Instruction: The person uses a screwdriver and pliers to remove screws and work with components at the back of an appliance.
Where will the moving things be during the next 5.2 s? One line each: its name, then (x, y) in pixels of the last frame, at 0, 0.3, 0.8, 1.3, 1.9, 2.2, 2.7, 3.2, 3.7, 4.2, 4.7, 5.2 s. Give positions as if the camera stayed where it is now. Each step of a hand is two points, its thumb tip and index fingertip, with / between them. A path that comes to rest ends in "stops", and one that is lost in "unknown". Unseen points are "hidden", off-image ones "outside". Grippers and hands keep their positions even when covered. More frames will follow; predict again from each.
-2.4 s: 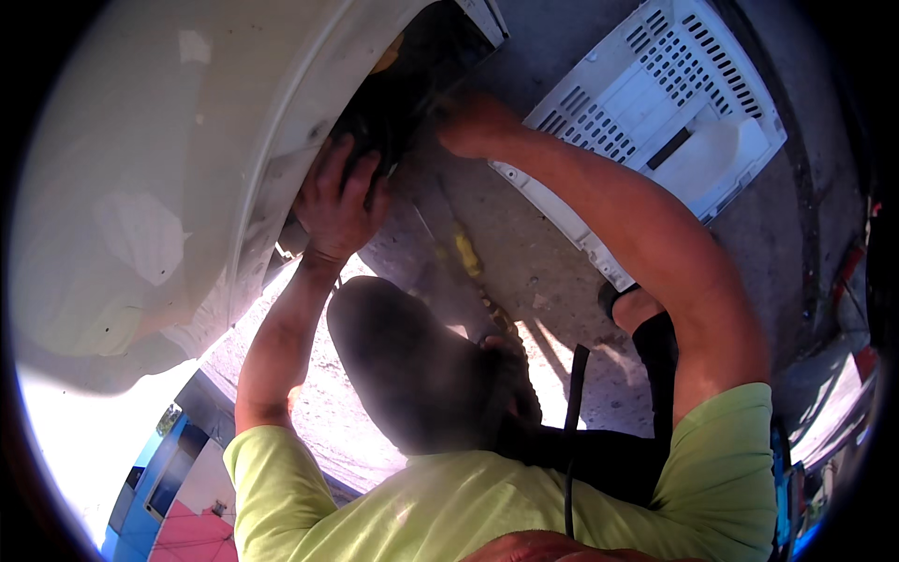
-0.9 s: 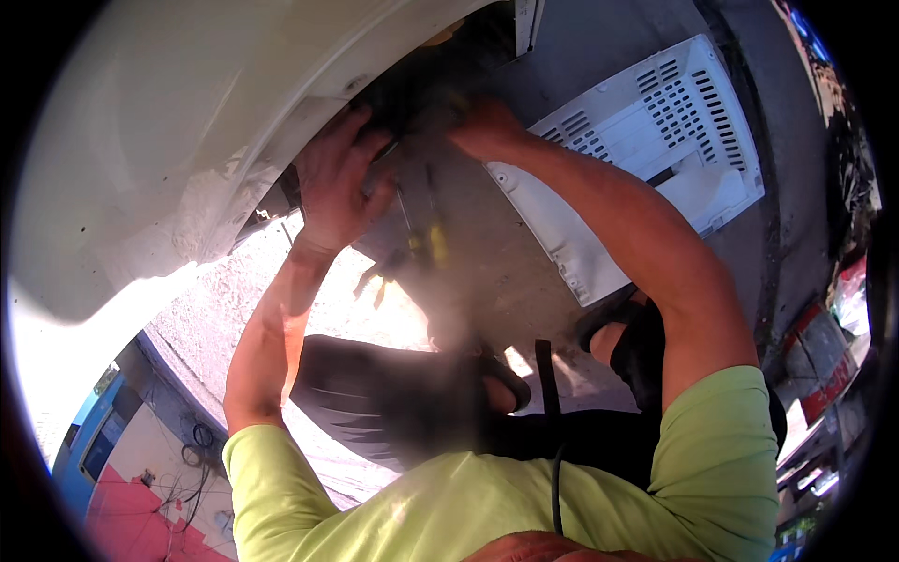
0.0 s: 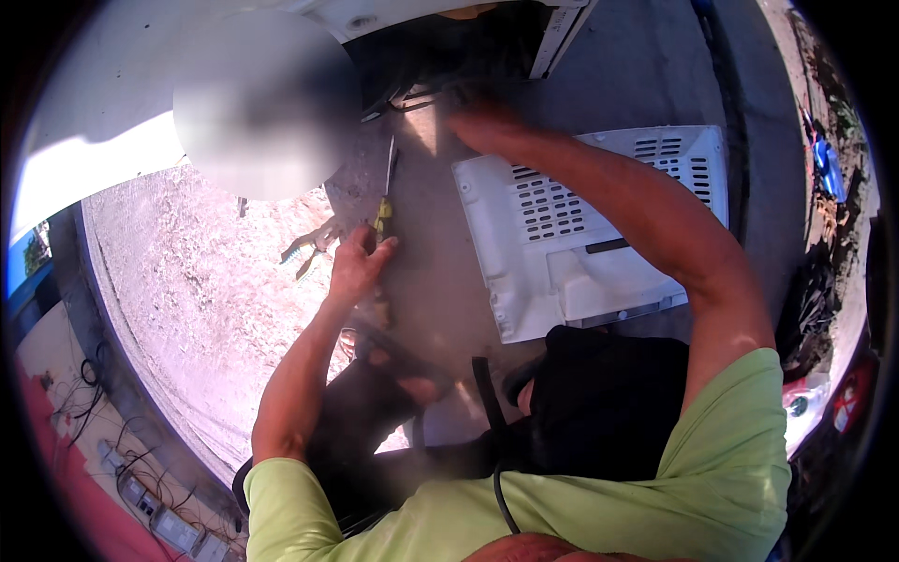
yellow and black screwdriver with silver shaft: (385, 211) (417, 147) (423, 117) (415, 100) (418, 102) (418, 112) stops
left hand: (393, 239)/(374, 240) (429, 179)/(413, 190) (418, 136)/(428, 141) (427, 109)/(433, 122) (419, 107)/(432, 121) (436, 123)/(437, 126) (431, 115)/(426, 118) (430, 118)/(418, 116) (428, 118)/(420, 115) (431, 117)/(426, 116) stops
right hand: (445, 119)/(455, 106) (441, 118)/(451, 113) (446, 117)/(451, 123) (447, 119)/(448, 120) (456, 116)/(466, 126) (453, 113)/(462, 122) (455, 114)/(466, 119) (459, 126)/(458, 113) (455, 114)/(466, 129) (450, 113)/(460, 126) (471, 135)/(467, 120) (461, 115)/(472, 108)

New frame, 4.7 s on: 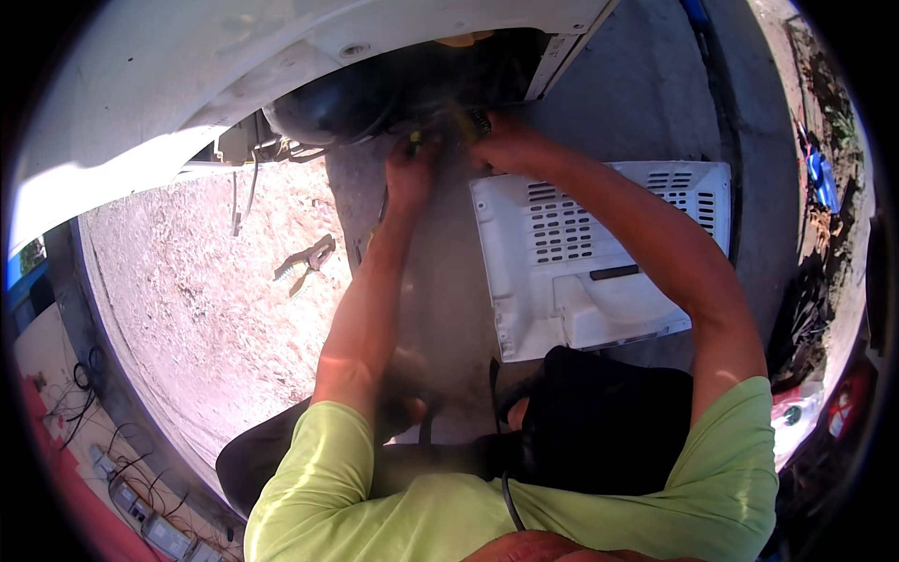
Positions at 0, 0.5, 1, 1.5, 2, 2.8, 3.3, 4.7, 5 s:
yellow and black screwdriver with silver shaft: (416, 136) (416, 137) (417, 135) (416, 136) (416, 137) (412, 134) (413, 133) (437, 123) (442, 124)
pliers with yellow and black handles: (471, 124) (471, 122) (476, 121) (472, 118) (475, 120) (478, 105) stops
left hand: (434, 139)/(428, 138) (434, 137)/(432, 136) (435, 138)/(432, 139) (435, 138)/(433, 136) (434, 139)/(432, 135) (429, 138)/(416, 135) (427, 131)/(427, 136) (455, 122)/(436, 127) (457, 121)/(466, 128)
right hand: (473, 158)/(469, 141) (464, 138)/(474, 129) (466, 133)/(472, 129) (454, 129)/(470, 123) (461, 138)/(466, 121) (460, 109)/(466, 101) (457, 108)/(463, 101) (456, 107)/(465, 109) (457, 107)/(463, 112)

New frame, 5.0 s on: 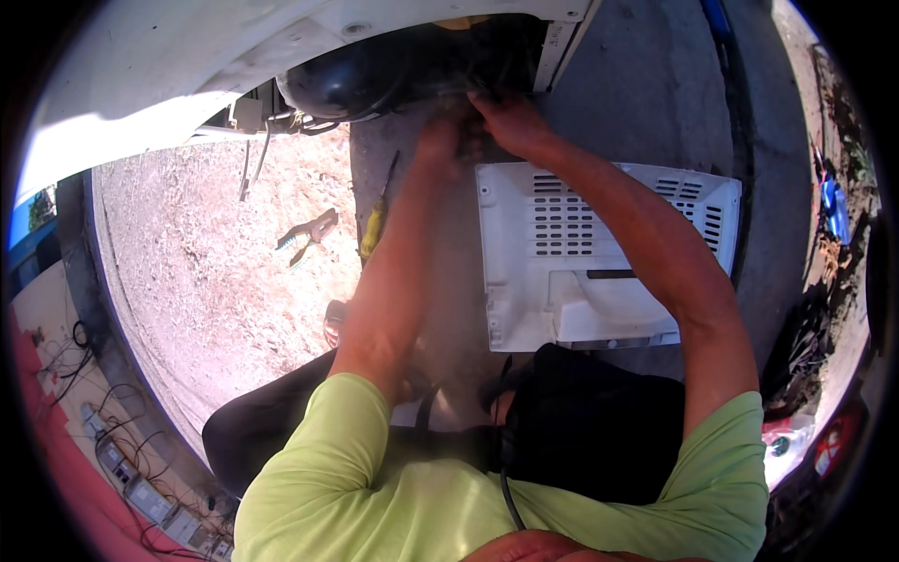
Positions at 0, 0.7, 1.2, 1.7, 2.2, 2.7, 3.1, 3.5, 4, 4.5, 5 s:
yellow and black screwdriver with silver shaft: (452, 110) (452, 107) (455, 107) (457, 110) (458, 108) (457, 105) (455, 106) (456, 104) (458, 104) (434, 116) (447, 111)
left hand: (467, 107)/(475, 115) (466, 102)/(456, 110) (462, 97)/(455, 105) (462, 100)/(457, 112) (466, 100)/(459, 109) (463, 100)/(457, 106) (465, 103)/(459, 109) (460, 100)/(459, 109) (463, 98)/(462, 101) (442, 101)/(436, 117) (447, 98)/(467, 112)
right hand: (466, 93)/(473, 99) (469, 94)/(476, 94) (469, 95)/(477, 102) (471, 97)/(477, 104) (470, 95)/(479, 104) (469, 93)/(481, 104) (468, 106)/(475, 101) (473, 97)/(481, 110) (469, 103)/(481, 110) (468, 114)/(478, 99) (470, 102)/(483, 111)

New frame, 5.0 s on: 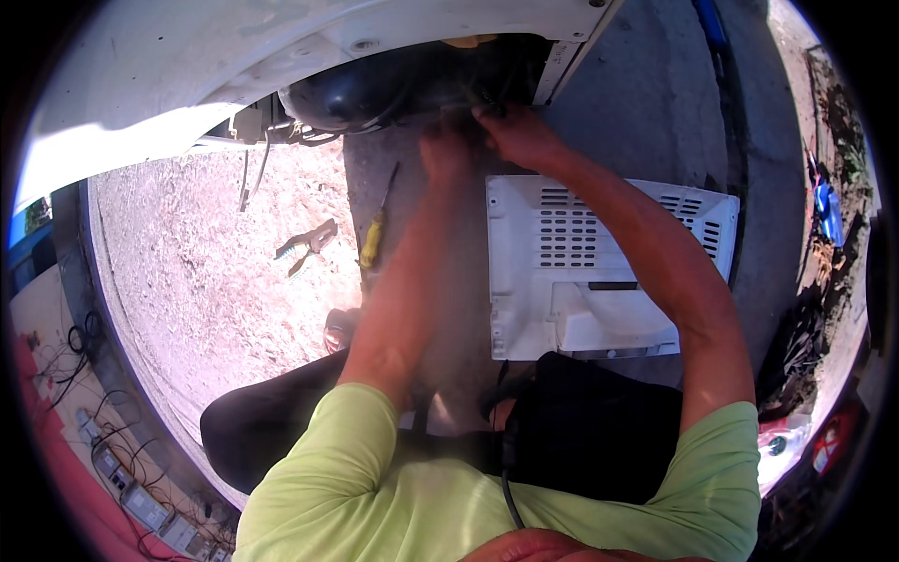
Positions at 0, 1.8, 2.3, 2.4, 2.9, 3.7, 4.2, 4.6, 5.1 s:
yellow and black screwdriver with silver shaft: (448, 122) (428, 161) (430, 161) (431, 163) (428, 162) (427, 164) (428, 163) stops
pliers with yellow and black handles: (489, 108) (470, 116) (480, 120) (480, 122) (473, 119) (472, 119) (471, 117) (468, 127) (500, 147)
left hand: (448, 109)/(468, 124) (442, 163)/(444, 178) (444, 163)/(448, 173) (446, 164)/(450, 176) (442, 163)/(444, 173) (442, 166)/(445, 182) (442, 164)/(446, 178) (442, 166)/(446, 177) (450, 166)/(454, 177)
right hand: (472, 114)/(484, 123) (458, 126)/(462, 137) (475, 140)/(484, 159) (474, 139)/(481, 157) (466, 141)/(469, 139) (465, 135)/(474, 152) (463, 138)/(472, 134) (459, 145)/(463, 143) (459, 144)/(474, 149)

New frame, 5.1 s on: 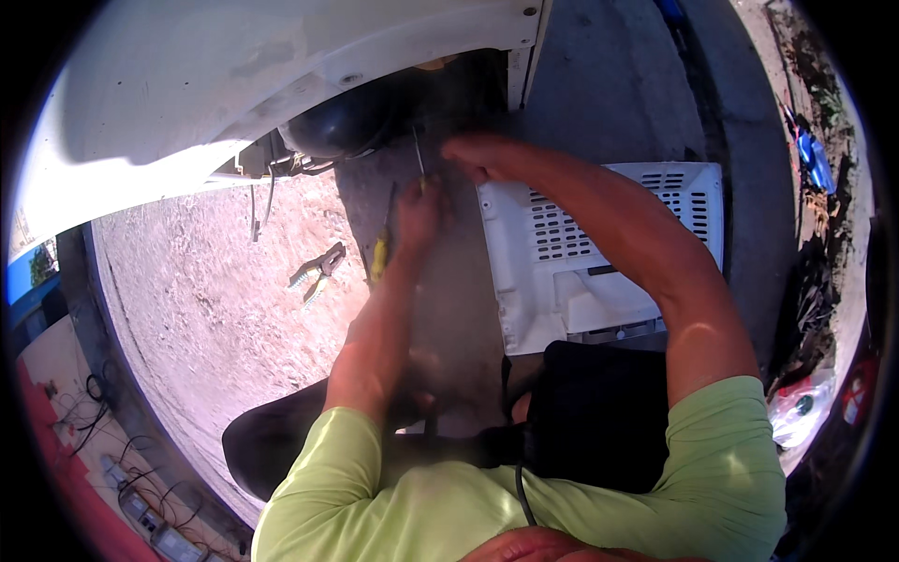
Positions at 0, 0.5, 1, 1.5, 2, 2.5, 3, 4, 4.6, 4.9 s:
yellow and black screwdriver with silver shaft: (423, 180) (397, 206) (371, 235) (389, 248) (392, 240) (391, 236) stops
pliers with yellow and black handles: (476, 154) (524, 177) (493, 243) (440, 145) (435, 139) (434, 135) hidden hidden hidden (434, 144)
left hand: (437, 180)/(442, 190) (441, 211)/(441, 192) (373, 247)/(367, 229) (390, 260)/(388, 244) (392, 253)/(390, 239) (393, 247)/(391, 234) (390, 245)/(390, 232) stops
right hand: (441, 158)/(455, 160) (541, 222)/(554, 218) (483, 251)/(493, 253) (424, 165)/(431, 169) (422, 160)/(433, 165) (423, 147)/(435, 151) (420, 149)/(426, 151) (423, 159)/(429, 161) (430, 161)/(432, 163) (424, 161)/(432, 150)

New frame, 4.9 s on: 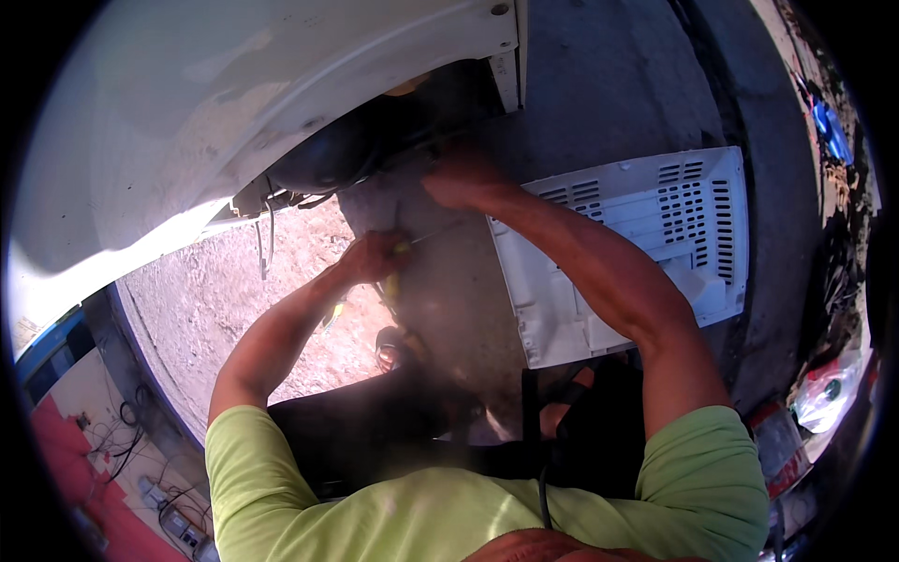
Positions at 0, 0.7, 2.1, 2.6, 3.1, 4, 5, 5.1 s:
yellow and black screwdriver with silver shaft: (405, 246) (405, 245) (404, 243) (404, 245) (406, 251) (375, 284) (398, 265) (398, 265)
pliers with yellow and black handles: (438, 155) hidden (446, 148) (448, 149) (513, 181) (421, 276) hidden hidden
left hand: (410, 258)/(405, 246) (411, 256)/(404, 244) (410, 255)/(407, 243) (412, 258)/(406, 245) (411, 264)/(407, 251) (368, 301)/(377, 298) (406, 314)/(412, 303) (405, 310)/(413, 300)
right hand: (430, 175)/(437, 160) (436, 175)/(438, 156) (444, 141)/(434, 147) (459, 140)/(436, 141) (513, 204)/(511, 185) (428, 297)/(431, 282) (376, 204)/(400, 186) (382, 176)/(409, 163)

